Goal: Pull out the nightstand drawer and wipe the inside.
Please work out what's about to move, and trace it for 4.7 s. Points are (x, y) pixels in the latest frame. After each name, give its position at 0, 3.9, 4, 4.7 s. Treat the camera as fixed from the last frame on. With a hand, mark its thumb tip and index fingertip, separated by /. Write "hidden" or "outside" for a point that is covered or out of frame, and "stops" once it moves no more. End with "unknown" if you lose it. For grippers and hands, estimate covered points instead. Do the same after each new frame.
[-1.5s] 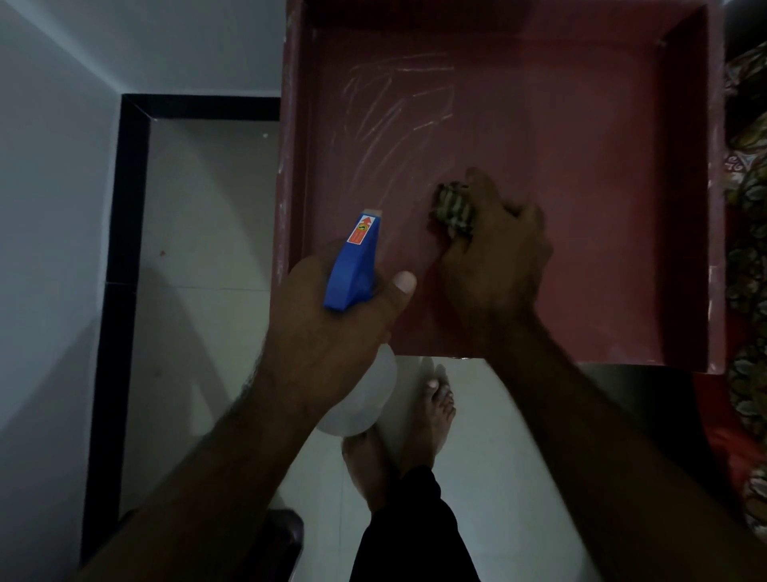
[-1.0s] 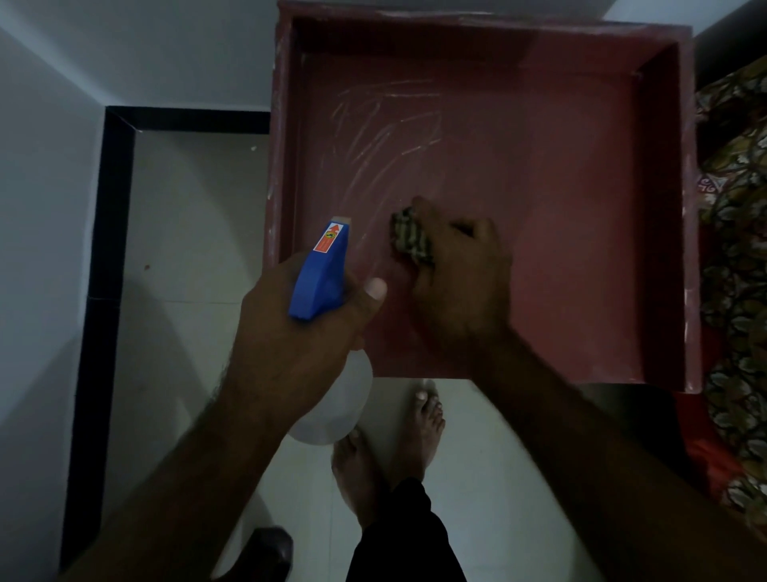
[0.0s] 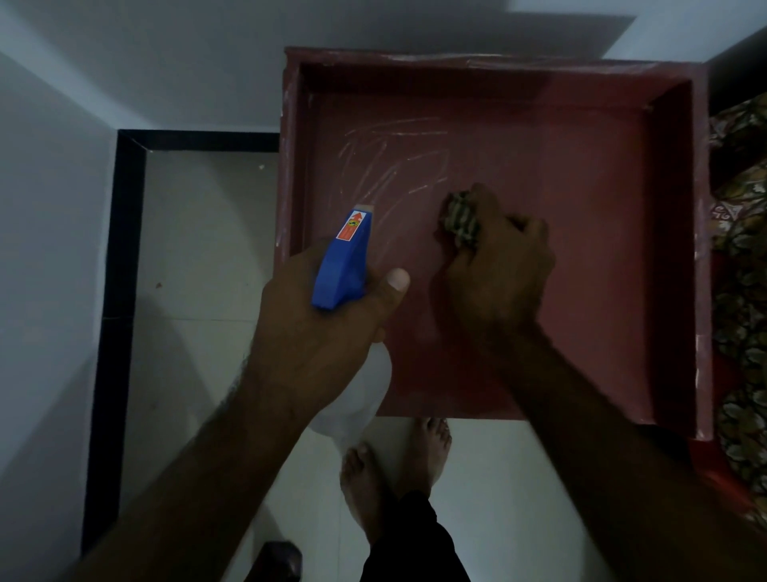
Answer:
clear spray bottle with blue trigger head: (343, 295) hidden (245, 208) (255, 393)
dark checkered cloth: (463, 220) (424, 185) (424, 203) (425, 300)
right hand: (463, 252)/(470, 187) (441, 213)/(438, 157) (442, 234)/(434, 177) (436, 327)/(426, 274)

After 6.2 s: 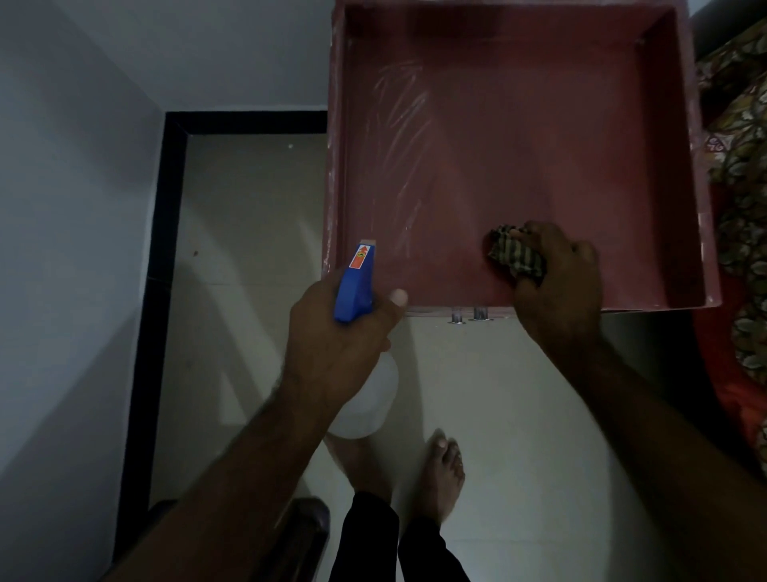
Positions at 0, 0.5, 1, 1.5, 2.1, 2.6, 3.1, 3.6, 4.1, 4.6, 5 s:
clear spray bottle with blue trigger head: (356, 311) (356, 337) (340, 327) (325, 318) (322, 288) (300, 252) (291, 219) (282, 197) (294, 173) (291, 151) (293, 142)
dark checkered cloth: (516, 252) (517, 253) (444, 267) (437, 247) (406, 244) (431, 214) (414, 211) (402, 205) (424, 177) (414, 165) (424, 139)
left hand: (394, 291)/(372, 307) (394, 324)/(371, 339) (378, 314)/(360, 323) (365, 305)/(346, 318) (366, 270)/(348, 285) (347, 235)/(332, 251) (339, 206)/(323, 220) (330, 184)/(317, 200) (343, 159)/(326, 176) (341, 135)/(324, 152) (339, 124)/(323, 140)
right hand: (531, 282)/(532, 226) (527, 282)/(531, 225) (468, 298)/(452, 242) (454, 278)/(448, 222) (430, 275)/(412, 220) (430, 250)/(427, 197) (422, 244)/(418, 188) (421, 241)/(411, 182) (433, 214)/(432, 155) (429, 195)/(427, 138) (426, 172)/(429, 118)

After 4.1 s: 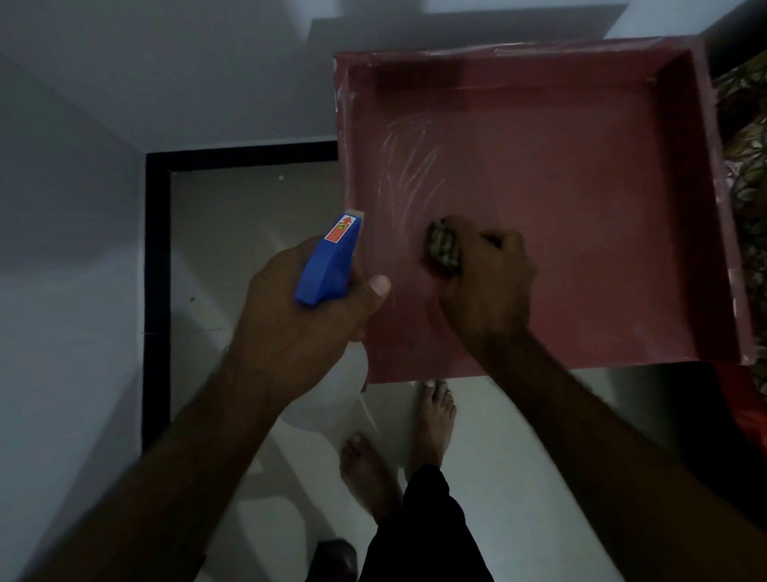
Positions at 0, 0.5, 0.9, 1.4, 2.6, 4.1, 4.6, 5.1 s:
clear spray bottle with blue trigger head: (325, 292) (317, 264) (317, 250) (312, 228) (304, 163) (309, 281) (330, 404) (344, 490)
dark checkered cloth: (445, 246) (433, 233) (441, 204) (428, 192) (450, 132) (435, 226) (447, 321) (519, 365)
left hand: (378, 275)/(357, 287) (370, 243)/(351, 257) (367, 228)/(347, 240) (362, 207)/(341, 220) (355, 134)/(334, 162) (367, 264)/(343, 272) (389, 381)/(365, 381) (400, 471)/(374, 459)
right hand: (457, 283)/(452, 223) (451, 263)/(445, 203) (446, 239)/(445, 182) (441, 222)/(435, 166) (456, 162)/(463, 107) (451, 260)/(437, 203) (471, 352)/(449, 298) (538, 395)/(534, 334)

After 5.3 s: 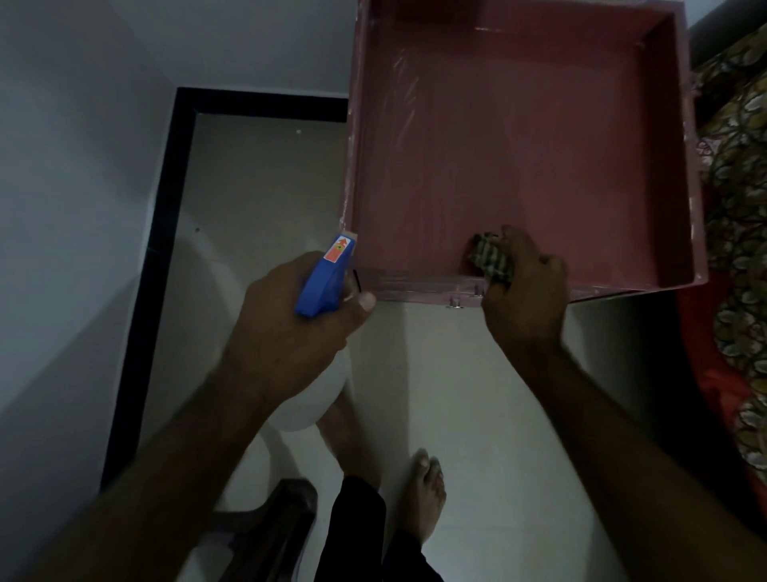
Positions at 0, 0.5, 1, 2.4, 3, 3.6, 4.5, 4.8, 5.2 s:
clear spray bottle with blue trigger head: (320, 304) (331, 293) (325, 285) (289, 218) (285, 169) (290, 134) (290, 87) (294, 89) (299, 89)
dark checkered cloth: (493, 258) (491, 259) (484, 254) (374, 238) (414, 179) (378, 155) (378, 172) (384, 122) (400, 110)
left hand: (367, 295)/(345, 299) (371, 280)/(348, 293) (365, 269)/(344, 276) (328, 201)/(309, 211) (325, 153)/(308, 166) (331, 119)/(314, 133) (333, 74)/(318, 91) (336, 77)/(320, 92) (340, 76)/(325, 92)
right hand: (501, 290)/(509, 228) (498, 292)/(505, 233) (492, 285)/(490, 228) (389, 264)/(378, 199) (422, 212)/(421, 152) (395, 188)/(386, 122) (395, 201)/(385, 148) (400, 160)/(399, 99) (416, 138)/(418, 76)

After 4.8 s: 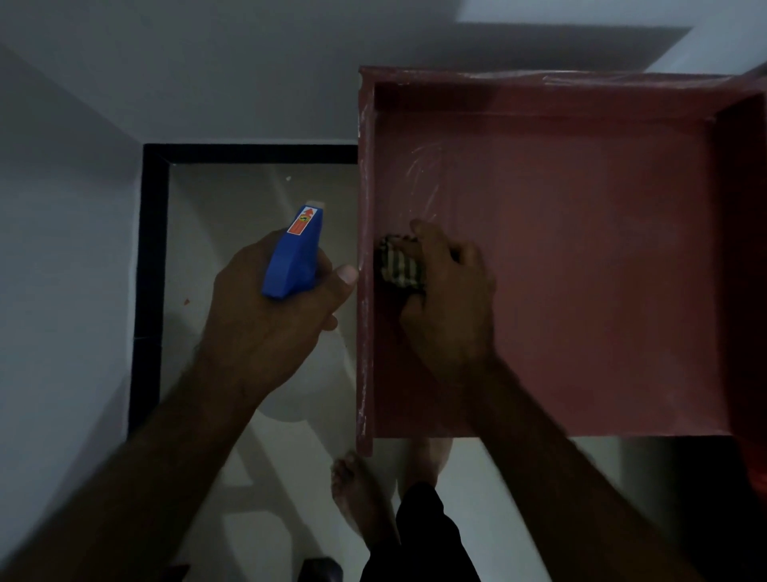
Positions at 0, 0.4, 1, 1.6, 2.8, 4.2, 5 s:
clear spray bottle with blue trigger head: (291, 283) (297, 274) (308, 257) (305, 232) (282, 257) (355, 474) (559, 509)
dark checkered cloth: (401, 263) (419, 241) (467, 211) (431, 179) (396, 131) (398, 370) (693, 358)
left hand: (344, 263)/(324, 273) (349, 255)/(329, 263) (357, 238)/(336, 247) (354, 215)/(336, 222) (335, 241)/(316, 250) (430, 451)/(400, 444) (639, 498)/(581, 483)
right hand: (424, 310)/(419, 232) (442, 277)/(441, 198) (473, 245)/(494, 174) (429, 213)/(442, 149) (410, 168)/(407, 118) (410, 405)/(413, 363) (703, 396)/(722, 345)

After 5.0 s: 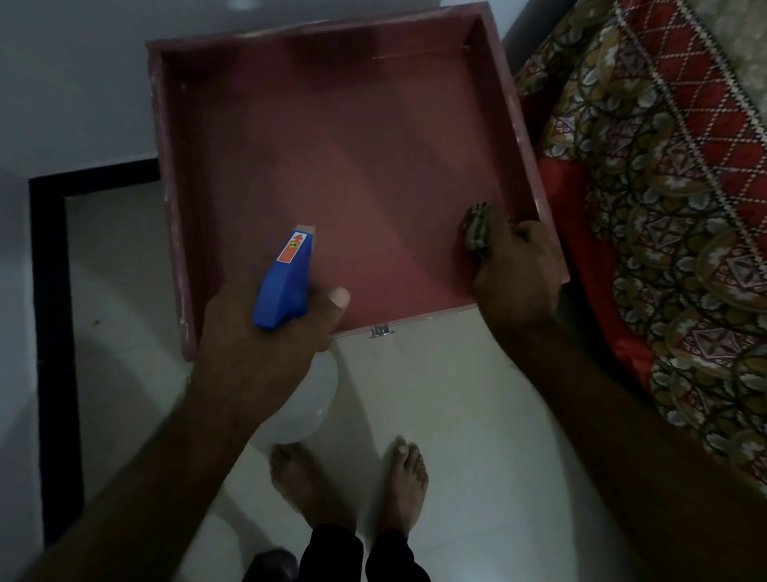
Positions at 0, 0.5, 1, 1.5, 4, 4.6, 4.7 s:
clear spray bottle with blue trigger head: (284, 312) (316, 290) (327, 207) (298, 117) outside outside (15, 304)
dark checkered cloth: (479, 228) (501, 229) (498, 190) (477, 113) (187, 104) (214, 244) (217, 268)
left hand: (340, 286)/(316, 298) (373, 267)/(347, 272) (385, 186)/(355, 199) (358, 103)/(338, 124) (8, 137)/(1, 165) (62, 235)/(68, 253) (83, 259)/(82, 272)
right hand: (494, 257)/(497, 211) (493, 290)/(483, 231) (487, 231)/(492, 185) (461, 146)/(478, 87) (200, 122)/(187, 75) (243, 269)/(207, 214) (253, 296)/(210, 237)

